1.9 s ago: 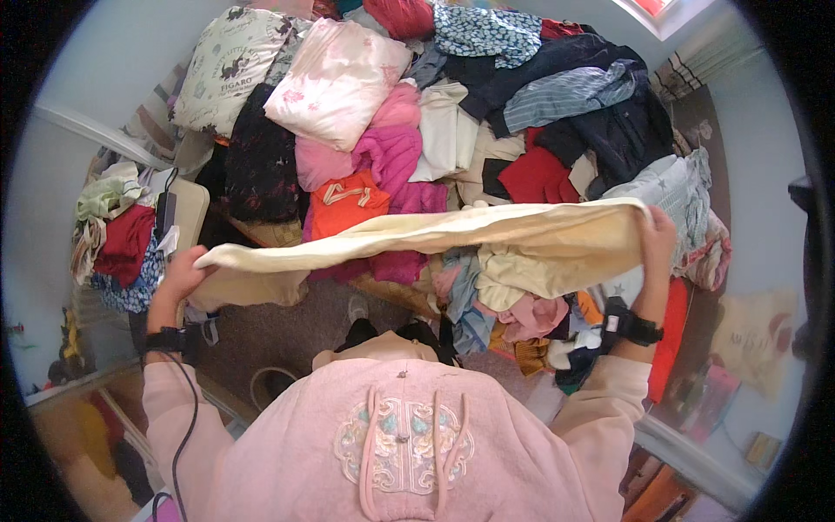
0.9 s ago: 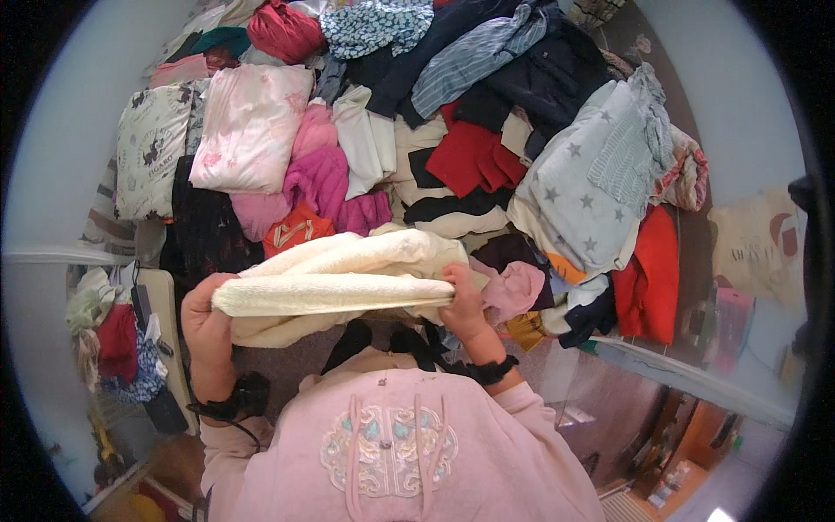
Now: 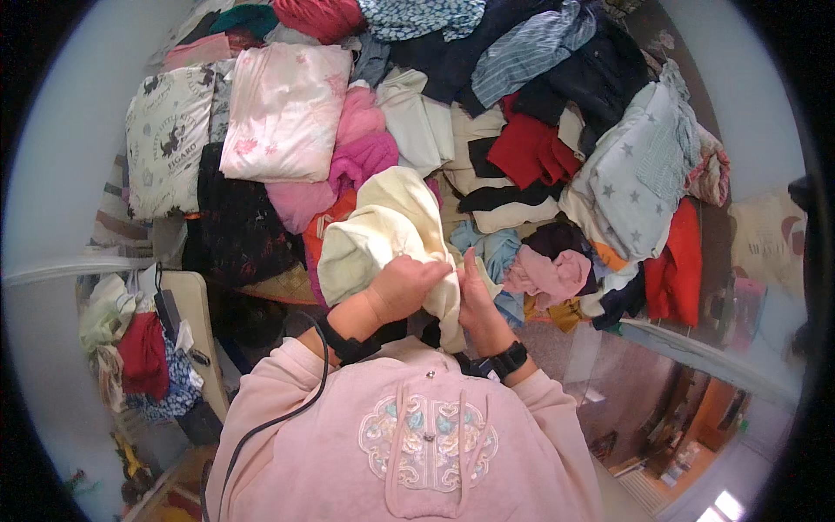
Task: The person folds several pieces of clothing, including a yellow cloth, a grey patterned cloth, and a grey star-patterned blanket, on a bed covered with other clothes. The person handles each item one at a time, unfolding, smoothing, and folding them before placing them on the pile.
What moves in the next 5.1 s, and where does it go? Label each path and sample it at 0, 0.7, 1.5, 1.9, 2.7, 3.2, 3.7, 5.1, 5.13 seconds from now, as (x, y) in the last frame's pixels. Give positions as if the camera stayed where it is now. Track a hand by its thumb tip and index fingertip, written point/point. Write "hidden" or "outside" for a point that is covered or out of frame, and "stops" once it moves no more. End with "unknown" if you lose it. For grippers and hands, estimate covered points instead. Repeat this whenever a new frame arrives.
pale yellow cloth: (389, 232) (378, 236) (395, 243) (392, 244) (396, 266) (354, 377) (334, 284) (294, 100) (269, 91)
left hand: (431, 284)/(445, 266) (399, 267)/(403, 266) (427, 287)/(428, 265) (428, 299)/(423, 262) (385, 354)/(385, 324) outside unknown
right hand: (460, 253)/(431, 264) (444, 261)/(436, 260) (461, 265)/(449, 258) (463, 265)/(451, 261) (429, 279)/(421, 279) (425, 262)/(419, 262) (675, 90)/(664, 70) unknown

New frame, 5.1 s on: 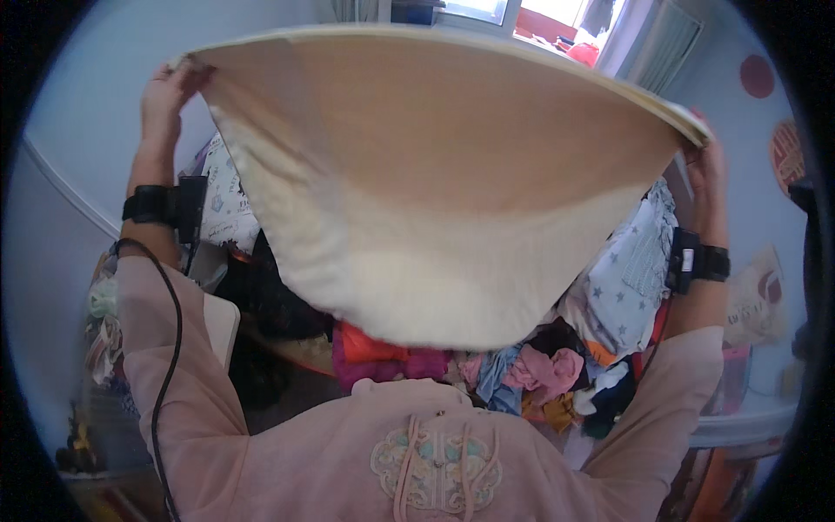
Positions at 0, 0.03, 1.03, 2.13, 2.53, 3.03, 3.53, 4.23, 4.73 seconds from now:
pale yellow cloth: (431, 183) (428, 172) (417, 337) (444, 249) (450, 340) (426, 359) (410, 321) (407, 329) (402, 317)
left hand: (192, 60)/(197, 56) (175, 61)/(182, 56) (306, 434)/(306, 428) (160, 352)/(148, 342) (236, 459)/(233, 453) (328, 468)/(330, 462) (290, 337)/(281, 333) (370, 414)/(369, 412) (380, 399)/(379, 396)
right hand: (695, 118)/(686, 110) (709, 118)/(698, 108) (552, 388)/(548, 381) (669, 220)/(663, 196) (657, 331)/(652, 315) (573, 376)/(564, 370) (509, 267)/(509, 260) (483, 300)/(487, 297) (468, 278)/(466, 267)

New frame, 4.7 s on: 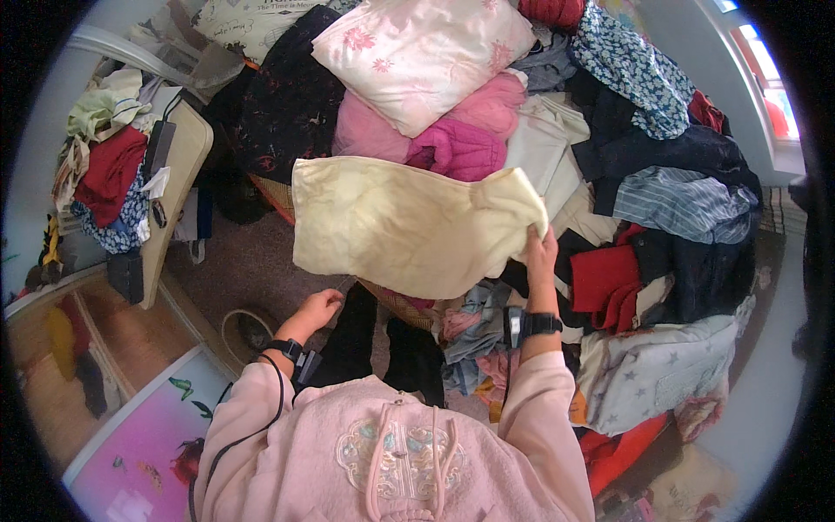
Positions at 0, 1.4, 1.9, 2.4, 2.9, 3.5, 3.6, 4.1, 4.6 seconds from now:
pale yellow cloth: (415, 224) (425, 240) (430, 243) (382, 219) (369, 228) (381, 243) (402, 232) outside (423, 19)
left hand: (338, 303)/(340, 297) (372, 310)/(375, 304) (401, 327)/(400, 275) (428, 297)/(412, 266) (385, 287)/(388, 278) (308, 340)/(337, 323) (301, 330)/(324, 313) (275, 303)/(286, 293) (311, 271)/(316, 267)
right hand: (525, 234)/(532, 216) (520, 313)/(530, 311) (536, 322)/(528, 298) (390, 266)/(403, 227) (403, 255)/(422, 240) (368, 263)/(367, 232) (375, 227)/(378, 196) outside (434, 324)/(431, 317)

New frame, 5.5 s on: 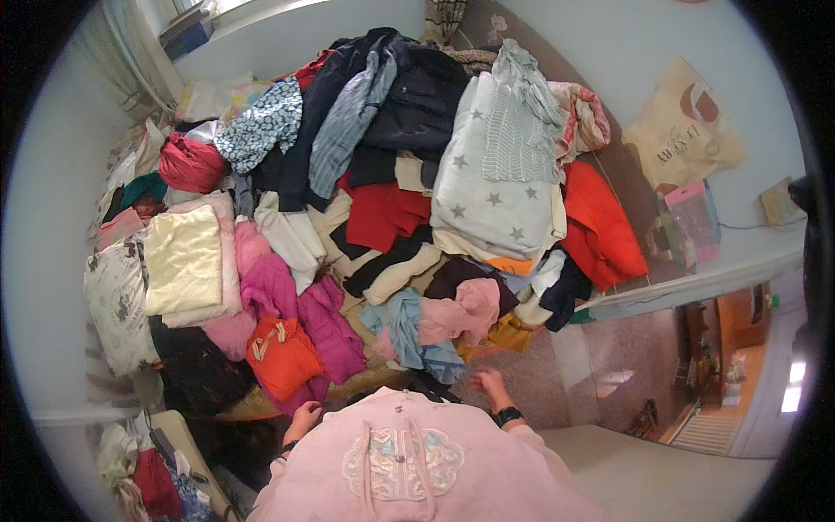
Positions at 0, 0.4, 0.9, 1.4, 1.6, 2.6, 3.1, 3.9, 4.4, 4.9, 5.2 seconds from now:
grey herringbone-patterned cloth: (519, 117) (519, 117) (519, 117) (537, 114) (523, 161) (479, 191) (459, 213) (490, 214) (482, 182) (470, 187) (453, 198)
left hand: (320, 409)/(317, 405) (340, 436)/(337, 432) (346, 428)/(343, 424) (333, 412)/(330, 406) (332, 364)/(335, 356) (363, 226)/(377, 217) (297, 228)/(294, 213) (336, 272)/(333, 260) (387, 297)/(390, 285) (362, 296)/(352, 281) (329, 282)/(331, 276)
right hand: (476, 373)/(473, 369) (508, 296)/(505, 291) (509, 173)/(502, 173) (529, 159)/(531, 150) (472, 265)/(456, 258) (484, 277)/(486, 266) (515, 273)/(505, 269) (567, 291)/(556, 272) (451, 275)/(445, 266) (436, 274)/(431, 264) (468, 270)/(468, 266)

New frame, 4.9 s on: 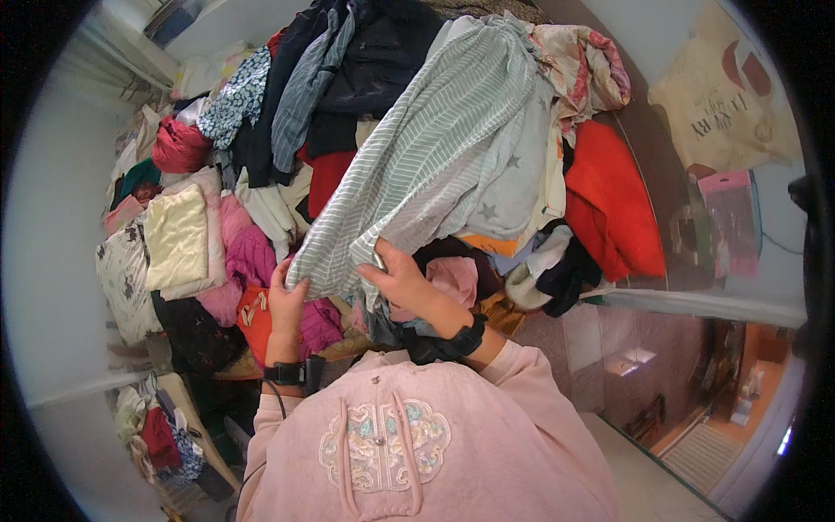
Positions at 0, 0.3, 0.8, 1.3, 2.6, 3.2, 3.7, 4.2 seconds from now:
grey herringbone-patterned cloth: (424, 157) (408, 169) (345, 180) (333, 189) (320, 227) (321, 226) (301, 291) (244, 371)
left hand: (305, 280)/(298, 264) (259, 273)/(264, 265) (148, 270)/(164, 244) (145, 224)/(156, 213) (273, 344)/(251, 284) (158, 355)/(161, 354) (142, 456)/(143, 455) (154, 500)/(154, 499)
right hand: (364, 267)/(361, 254) (434, 250)/(438, 244) (451, 239)/(441, 219) (526, 281)/(519, 257) (305, 379)/(311, 354) (395, 252)/(405, 234) (459, 177)/(462, 175) (393, 228)/(390, 233)

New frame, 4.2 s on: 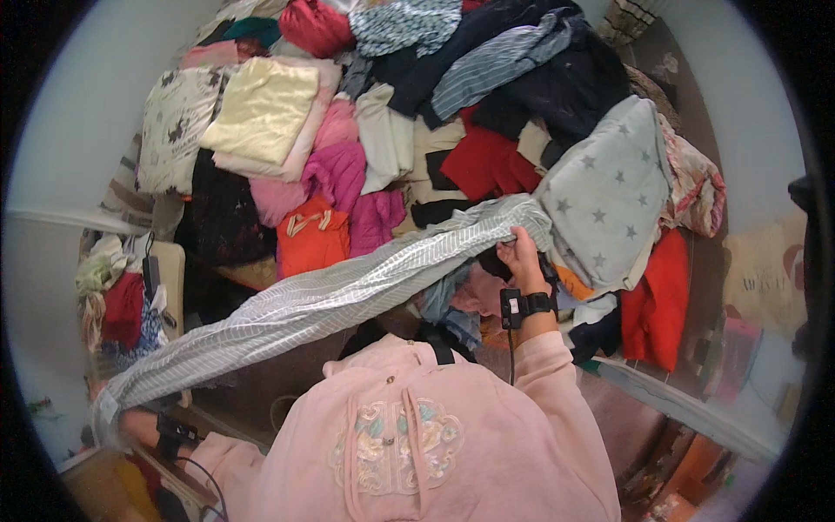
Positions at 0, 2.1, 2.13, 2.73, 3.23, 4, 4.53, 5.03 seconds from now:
grey herringbone-patterned cloth: (346, 294) (320, 297) (318, 296) (323, 303) (338, 304) (315, 297) (293, 253) (294, 255)
left hand: (101, 391)/(102, 390) (77, 309)/(75, 306) (76, 309)/(74, 307) (74, 292)/(72, 289) (74, 274)/(72, 270) (47, 247)/(44, 242) unknown
right hand: (515, 226)/(508, 229) (543, 321)/(539, 321) (550, 319)/(545, 321) (601, 341)/(596, 333) (589, 351)/(587, 346) (521, 353)/(523, 350) (405, 328)/(395, 326) (410, 320)/(409, 316)

